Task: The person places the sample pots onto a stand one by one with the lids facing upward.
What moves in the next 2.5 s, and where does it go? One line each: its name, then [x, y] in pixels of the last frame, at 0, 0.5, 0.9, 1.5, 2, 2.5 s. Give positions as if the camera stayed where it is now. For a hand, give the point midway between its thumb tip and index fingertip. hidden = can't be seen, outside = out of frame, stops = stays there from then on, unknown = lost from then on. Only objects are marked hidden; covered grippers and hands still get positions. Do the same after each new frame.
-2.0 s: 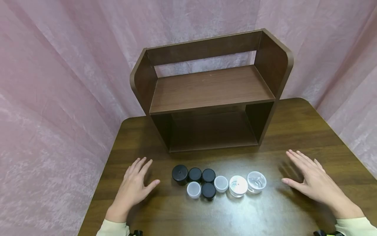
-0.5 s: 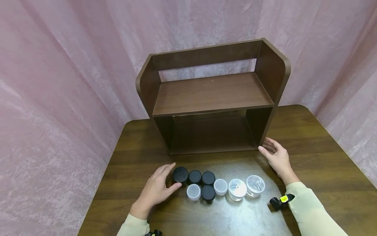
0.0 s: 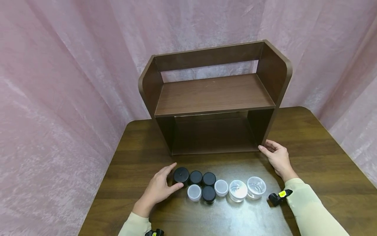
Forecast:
large black sample pot: [181, 176] [181, 176] [180, 175] [183, 162] [195, 142] [217, 113]
left hand: [179, 173] [178, 176] [177, 175] [180, 162] [192, 144] [213, 114]

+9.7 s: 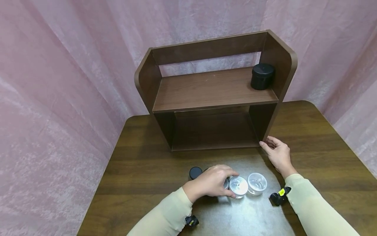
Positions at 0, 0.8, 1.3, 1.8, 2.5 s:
large clear sample pot: [239, 187] [239, 187] [239, 184] [241, 179] [247, 147]
left hand: [236, 185] [238, 185] [238, 183] [239, 177] [244, 146]

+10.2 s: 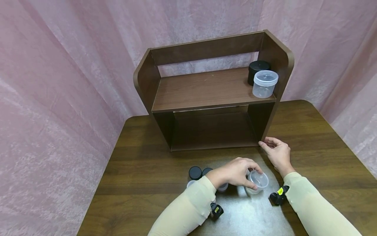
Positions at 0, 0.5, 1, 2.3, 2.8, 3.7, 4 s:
large clear sample pot: [257, 181] [258, 175] [258, 170] [253, 151] [253, 142] [244, 113] [239, 104]
left hand: [257, 180] [258, 176] [256, 170] [251, 151] [250, 142] [241, 110] [235, 101]

